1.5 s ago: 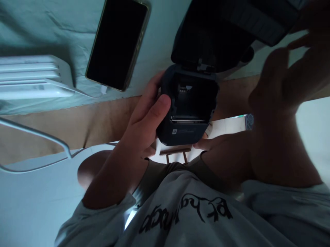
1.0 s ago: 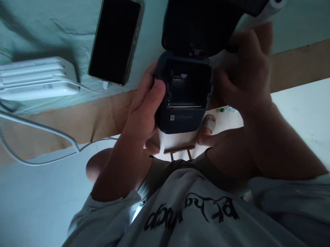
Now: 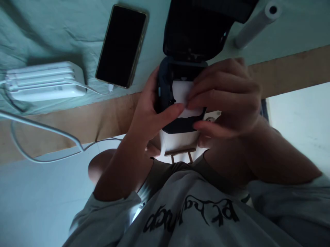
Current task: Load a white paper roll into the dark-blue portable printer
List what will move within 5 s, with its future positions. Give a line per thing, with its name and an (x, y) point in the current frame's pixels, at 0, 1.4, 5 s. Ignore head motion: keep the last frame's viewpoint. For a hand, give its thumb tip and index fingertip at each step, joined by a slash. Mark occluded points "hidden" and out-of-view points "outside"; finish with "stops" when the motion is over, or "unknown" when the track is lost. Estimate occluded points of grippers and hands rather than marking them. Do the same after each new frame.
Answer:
dark-blue portable printer: (183, 93) (184, 83) (181, 86)
white paper roll with wide core: (186, 96) hidden (221, 61)
white paper roll with narrow core: (258, 25) (258, 25) (253, 39)
left hand: (177, 110)/(172, 69) (155, 75)/(173, 65) (158, 78)/(171, 71)
right hand: (199, 121)/(196, 105) (197, 102)/(194, 51) (252, 49)/(248, 22)

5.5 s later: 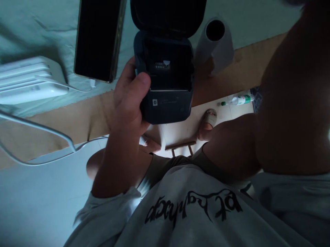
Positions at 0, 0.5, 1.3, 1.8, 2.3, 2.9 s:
dark-blue portable printer: (165, 77) (168, 83) (169, 81) (173, 79) (169, 80) (167, 71)
white paper roll with narrow core: (221, 31) (178, 59) (173, 88) (178, 108) (173, 110) (173, 100)
left hand: (136, 72)/(150, 57) (155, 83)/(156, 56) (160, 118)/(135, 38) (166, 120)/(145, 44) unknown

